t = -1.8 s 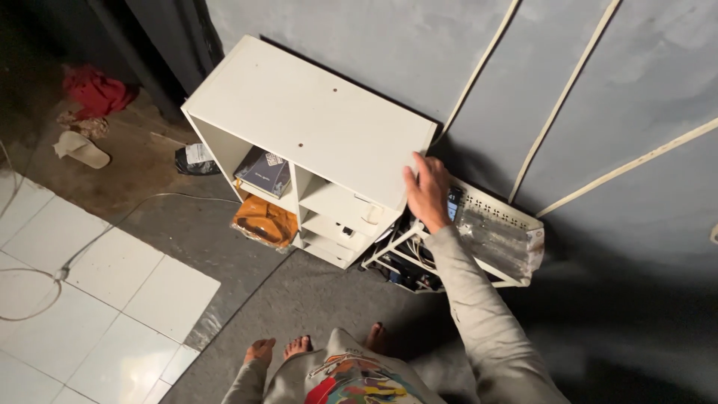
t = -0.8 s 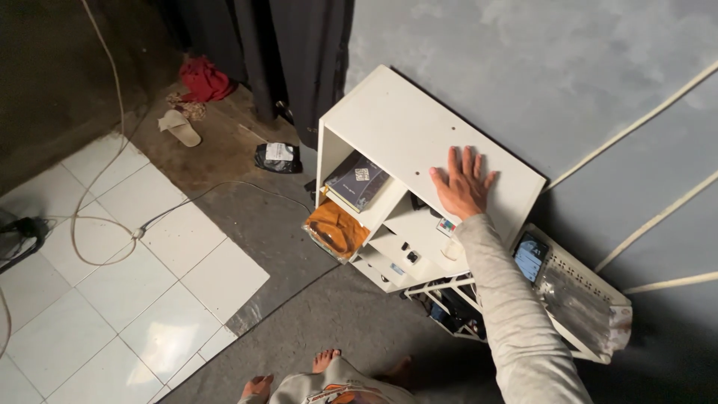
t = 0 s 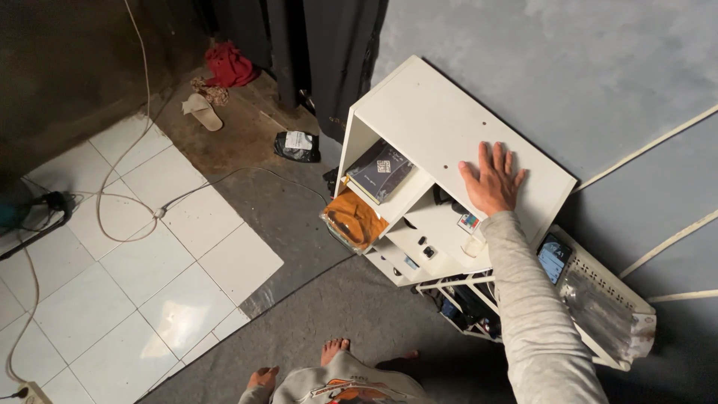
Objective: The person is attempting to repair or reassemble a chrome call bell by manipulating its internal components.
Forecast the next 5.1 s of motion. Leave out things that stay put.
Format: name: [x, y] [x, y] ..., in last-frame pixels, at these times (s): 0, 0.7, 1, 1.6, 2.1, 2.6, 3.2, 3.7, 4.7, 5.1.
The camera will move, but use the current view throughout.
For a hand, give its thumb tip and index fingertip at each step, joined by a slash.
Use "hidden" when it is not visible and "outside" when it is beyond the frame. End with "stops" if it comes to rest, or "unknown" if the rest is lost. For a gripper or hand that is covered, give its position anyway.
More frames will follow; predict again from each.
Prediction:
left hand: [280, 359]/[275, 365] [283, 362]/[277, 368] [287, 362]/[282, 368] [272, 336]/[268, 337] [248, 311]/[243, 315] [236, 332]/[232, 334] [254, 321]/[248, 324] [251, 385]/[249, 394] unknown
right hand: [461, 165]/[483, 142] [459, 163]/[483, 140] [459, 163]/[482, 140] [465, 168]/[486, 148] [472, 169]/[491, 158] [501, 209]/[504, 203] [419, 260]/[425, 253] [433, 210]/[453, 192] [404, 259]/[407, 255] [424, 247]/[429, 241]

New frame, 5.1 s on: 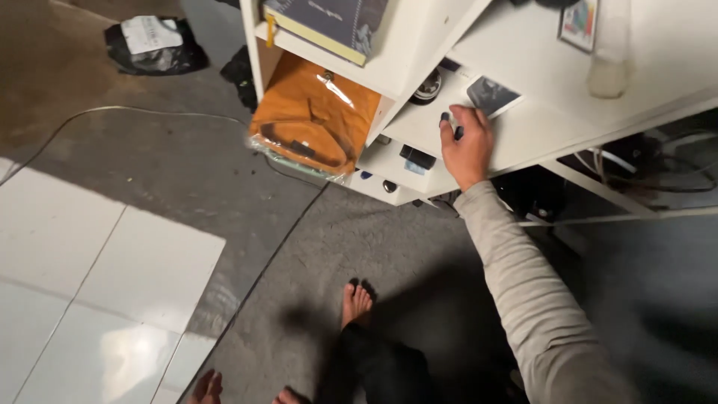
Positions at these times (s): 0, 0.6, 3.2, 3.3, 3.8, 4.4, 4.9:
left hand: [225, 373]/[218, 365] [265, 293]/[257, 280] outside outside unknown
right hand: [444, 126]/[451, 112] [473, 138]/[481, 130] unknown

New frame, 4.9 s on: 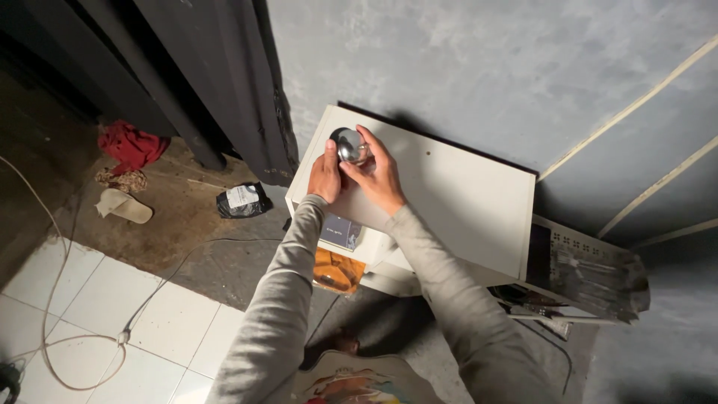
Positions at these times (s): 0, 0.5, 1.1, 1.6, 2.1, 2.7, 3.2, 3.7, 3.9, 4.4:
chrome call bell with black base: [348, 145] [345, 116] [346, 124] [347, 135] [347, 135] [347, 135] [347, 135] [381, 138] [397, 144] [401, 151]
left hand: [328, 141]/[350, 167] [344, 159]/[329, 134] [347, 165]/[328, 130] [345, 166]/[327, 135] [339, 168]/[322, 145] [355, 178]/[345, 166] [354, 152]/[324, 115] [386, 153]/[361, 122] [400, 159]/[376, 127] [400, 169]/[380, 134]
right hand: [344, 163]/[360, 126] [335, 127]/[351, 95] [336, 132]/[356, 100] [348, 155]/[370, 106] [405, 174]/[424, 138] [407, 174]/[426, 141] stops

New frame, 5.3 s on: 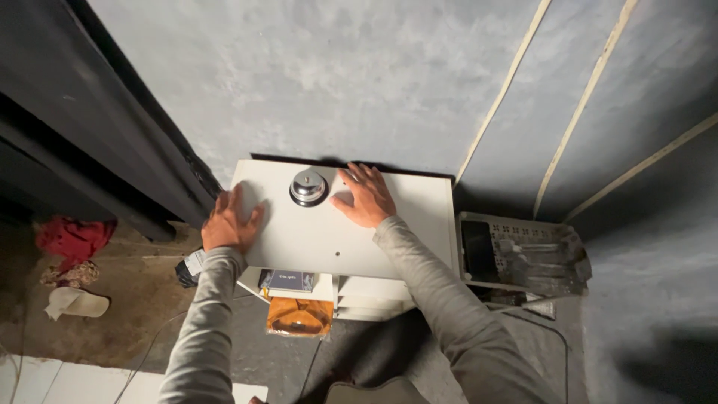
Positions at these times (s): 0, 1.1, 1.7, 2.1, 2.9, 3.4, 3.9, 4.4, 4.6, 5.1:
left hand: [261, 208]/[236, 183] [260, 206]/[239, 188] [261, 220]/[256, 226] [275, 221]/[259, 203] [319, 308]/[348, 271] [213, 210]/[223, 172] [239, 220]/[267, 245] [216, 199]/[255, 210] [230, 211]/[252, 231] [268, 228]/[292, 251]
right hand: [333, 200]/[341, 168] [335, 208]/[344, 208] [308, 226]/[314, 208] [295, 240]/[301, 208] [316, 297]/[282, 284] [242, 252]/[233, 208] [234, 250]/[215, 270] [228, 240]/[231, 281] [277, 187]/[259, 189] [238, 228]/[244, 255]

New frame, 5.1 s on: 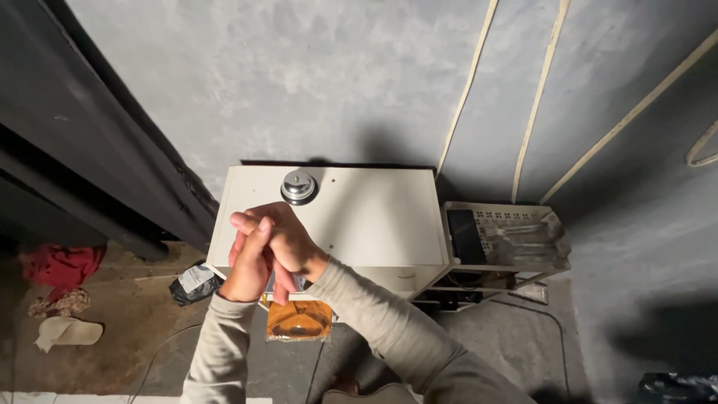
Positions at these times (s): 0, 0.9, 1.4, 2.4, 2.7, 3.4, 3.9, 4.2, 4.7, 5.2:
chrome call bell with black base: [298, 187] [298, 187] [298, 187] [317, 184] [320, 186] stops
left hand: [263, 221]/[288, 242] [270, 224]/[238, 190] [274, 229]/[241, 205] stops
right hand: [235, 219]/[243, 246] [257, 205]/[258, 155] [281, 215]/[282, 168] [312, 199]/[309, 172] [314, 201]/[312, 174] [332, 209]/[353, 162] [333, 206]/[355, 172] stops

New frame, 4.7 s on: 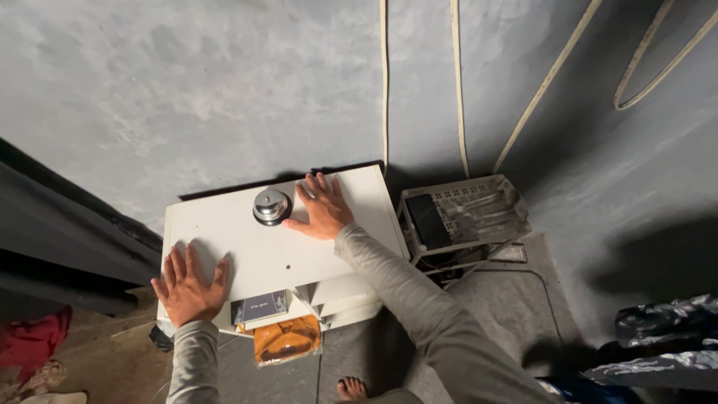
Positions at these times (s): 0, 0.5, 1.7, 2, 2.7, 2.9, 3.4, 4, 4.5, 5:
chrome call bell with black base: [271, 206] [271, 206] [271, 206] [271, 206] [286, 210] [288, 209] [291, 211] [305, 231] [308, 238] [310, 239]
left hand: [224, 262]/[186, 243] [228, 261]/[188, 241] [227, 261]/[189, 240] [232, 251]/[190, 239] stops
right hand: [286, 225]/[301, 183] [287, 225]/[301, 185] [290, 226]/[291, 190] [293, 226]/[294, 190] [293, 227]/[299, 192] [294, 227]/[299, 190] [296, 228]/[288, 192] [309, 251]/[302, 212] [312, 256]/[305, 217] [329, 225]/[318, 194]

